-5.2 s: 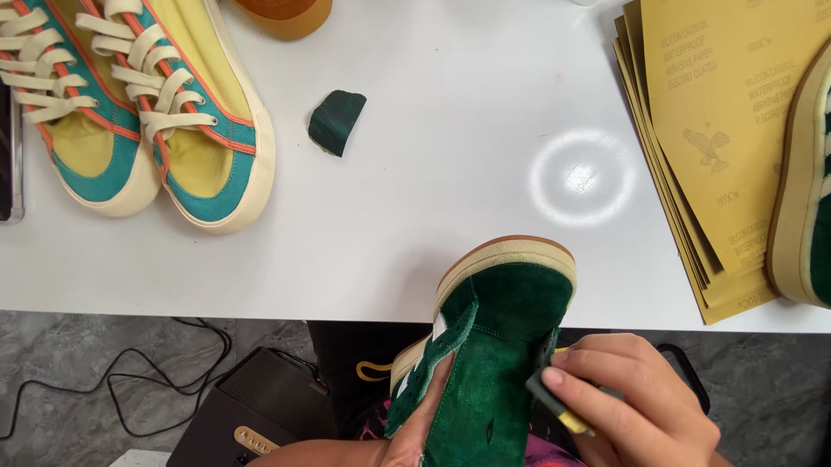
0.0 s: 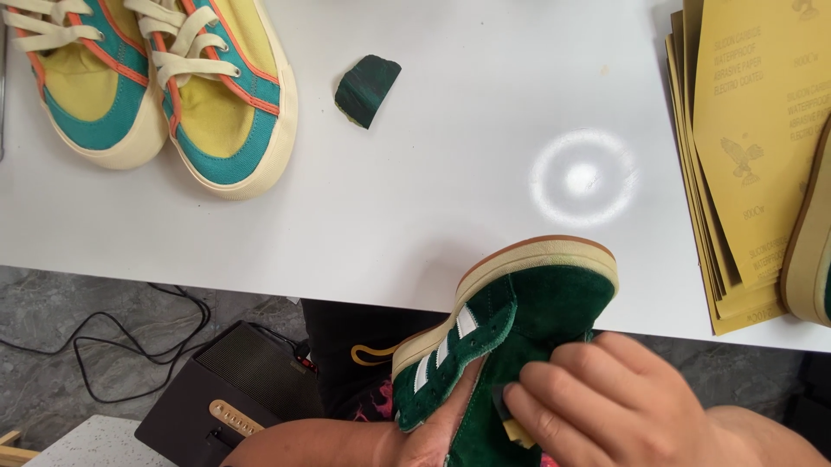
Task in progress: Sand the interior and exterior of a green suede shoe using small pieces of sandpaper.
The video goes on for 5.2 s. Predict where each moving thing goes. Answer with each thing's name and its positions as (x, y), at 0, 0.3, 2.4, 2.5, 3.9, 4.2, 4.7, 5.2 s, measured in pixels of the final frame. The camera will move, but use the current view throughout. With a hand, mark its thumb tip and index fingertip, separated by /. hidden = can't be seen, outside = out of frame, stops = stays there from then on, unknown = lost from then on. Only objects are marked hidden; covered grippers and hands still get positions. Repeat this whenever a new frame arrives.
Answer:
green suede sneaker with white stripes: hidden (494, 362) hidden (499, 361) (485, 356) (499, 353) (477, 359) (471, 351)
small folded yellow-backed sandpaper piece: (512, 418) (512, 407) (516, 424) (512, 441) (497, 432) (564, 393) (551, 323) (519, 463)
right hand: (532, 429)/(525, 371) (532, 423)/(518, 375) (523, 392)/(504, 366) (521, 409)/(493, 394) (533, 436)/(484, 393) (549, 390)/(535, 368) (538, 306)/(543, 299) (506, 437)/(491, 403)

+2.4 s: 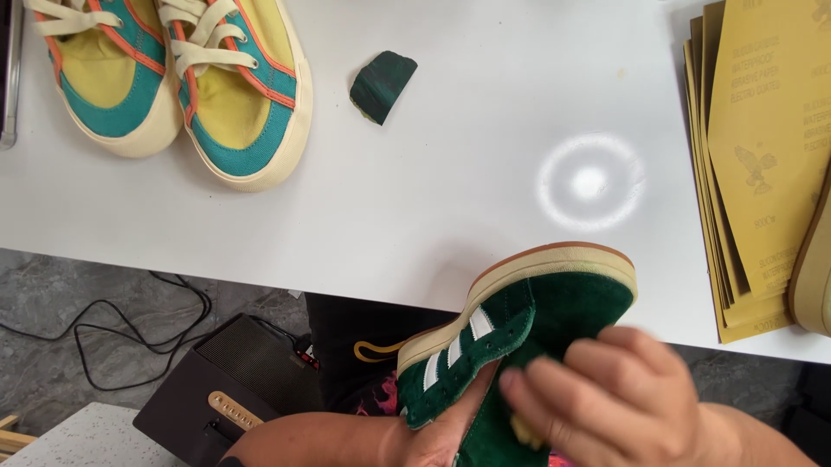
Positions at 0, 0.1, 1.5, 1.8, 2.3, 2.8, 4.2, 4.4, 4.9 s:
green suede sneaker with white stripes: hidden (505, 361) (492, 354) (506, 352) (483, 357) (478, 348) (490, 346) (490, 343) (491, 350)
small folded yellow-backed sandpaper piece: (522, 423) (518, 440) (503, 430) (571, 394) (559, 323) (525, 461) (530, 440) (520, 461) outside
right hand: (529, 392)/(511, 365) (527, 409)/(500, 392) (539, 435)/(490, 391) (556, 390)/(542, 367) (546, 305)/(551, 299) (512, 435)/(498, 400) (519, 430)/(500, 393) (502, 441)/(492, 409) (492, 456)/(486, 437)

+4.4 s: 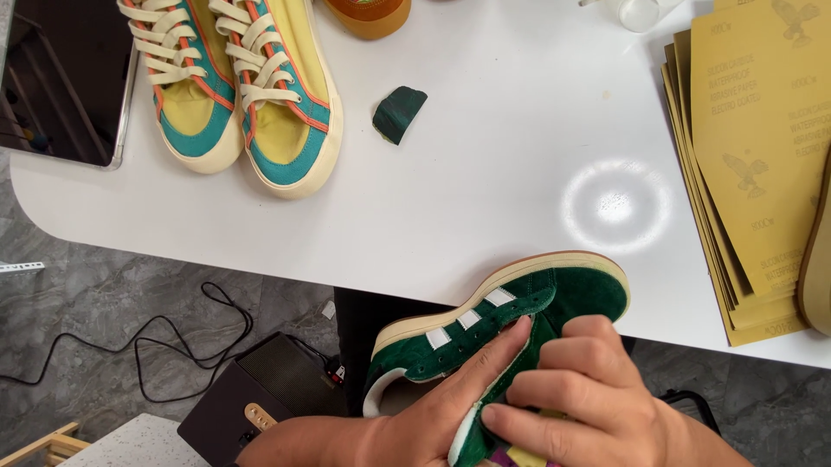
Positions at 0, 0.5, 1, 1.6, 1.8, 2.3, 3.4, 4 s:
green suede sneaker with white stripes: (496, 348) (497, 354) (493, 356) (496, 352) (497, 355) (498, 354) (497, 352) (506, 363)
small folded yellow-backed sandpaper piece: (522, 453) (518, 460) outside (520, 440) (527, 448) (521, 442) (518, 446) (542, 370)
left hand: (500, 447)/(515, 331) (510, 457)/(520, 333) (519, 462)/(524, 330) (503, 463)/(514, 336) (514, 455)/(523, 334) (506, 463)/(517, 334) (487, 457)/(521, 333) (474, 459)/(505, 319)
right hand: (507, 437)/(494, 402) (496, 447)/(487, 426) (508, 454)/(496, 416) (521, 418)/(506, 379) (523, 433)/(503, 395) (523, 420)/(506, 387) (518, 426)/(498, 388) (542, 363)/(535, 337)

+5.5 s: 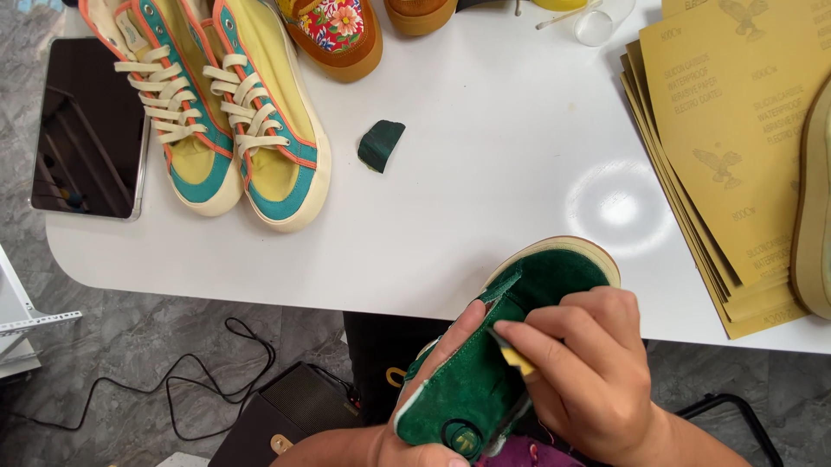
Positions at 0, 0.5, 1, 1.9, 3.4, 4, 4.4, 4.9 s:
green suede sneaker with white stripes: (491, 357) (489, 336) (486, 328) (488, 324) hidden (514, 337) (511, 348) (508, 354)
small folded yellow-backed sandpaper piece: (512, 353) (514, 385) (520, 373) (489, 405) (551, 408) (527, 404) (558, 350) (543, 342)
left hand: (452, 452)/(470, 306) (421, 415)/(463, 285) (427, 411)/(454, 280) (433, 413)/(456, 283) unknown
right hand: (511, 348)/(510, 319) (517, 399)/(504, 362) (516, 386)/(507, 354) (495, 396)/(487, 359) (550, 393)/(545, 373) (523, 397)/(520, 367) (542, 348)/(546, 320) (533, 361)/(532, 328)

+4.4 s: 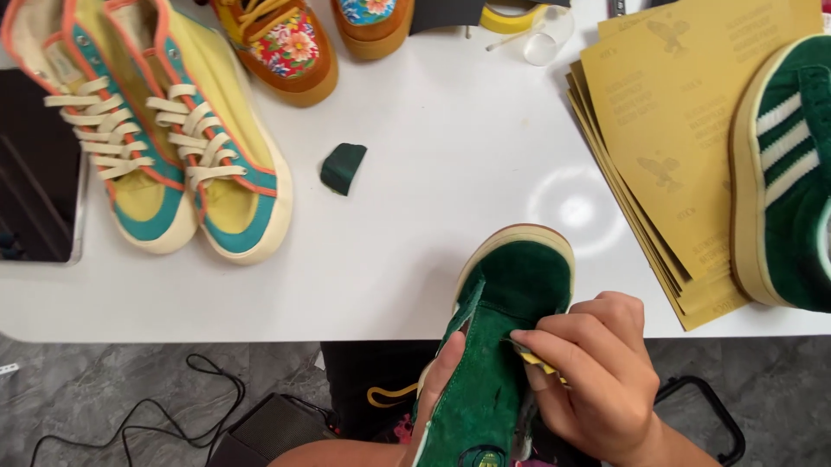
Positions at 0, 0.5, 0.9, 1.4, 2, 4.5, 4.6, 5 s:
green suede sneaker with white stripes: (491, 357) (489, 362) (501, 360) (489, 357) (477, 358) hidden hidden (507, 352)
small folded yellow-backed sandpaper piece: (535, 359) (521, 352) (604, 337) (538, 377) (527, 420) (535, 415) (549, 397) (513, 424)
left hand: (453, 333)/(514, 326) (455, 353)/(519, 341) (444, 355)/(503, 333) (436, 345)/(499, 339) (433, 358)/(490, 345) unknown
right hand: (520, 357)/(522, 332) (512, 371)/(509, 341) (584, 339)/(580, 312) (540, 380)/(537, 348) (519, 408)/(526, 372) (535, 406)/(522, 386) (530, 401)/(526, 380) (521, 407)/(504, 386)

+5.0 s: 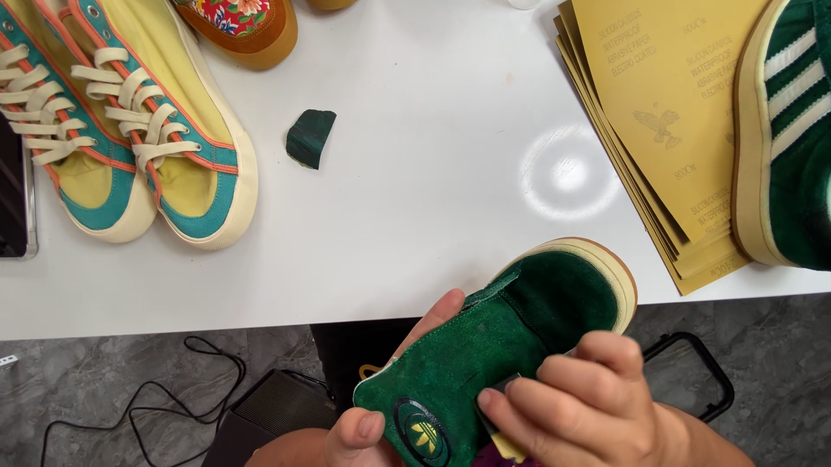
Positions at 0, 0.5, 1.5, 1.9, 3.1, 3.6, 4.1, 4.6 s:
green suede sneaker with white stripes: (493, 350) (497, 357) (492, 354) (488, 356) (512, 370) (509, 375) (504, 369) (501, 365)
small folded yellow-backed sandpaper piece: (501, 428) (501, 440) (482, 438) (476, 446) outside outside outside outside
left hand: (369, 410)/(459, 303) (380, 418)/(467, 308) (383, 421)/(464, 305) (380, 421)/(462, 303) (374, 357)/(478, 305) (388, 364)/(476, 307) (381, 357)/(464, 303) (384, 355)/(464, 300)
right hand: (510, 408)/(490, 389) (501, 420)/(487, 398) (477, 410)/(465, 406) (476, 418)/(463, 408) (475, 466)/outside (469, 461)/outside (460, 458)/outside (465, 460)/(458, 463)

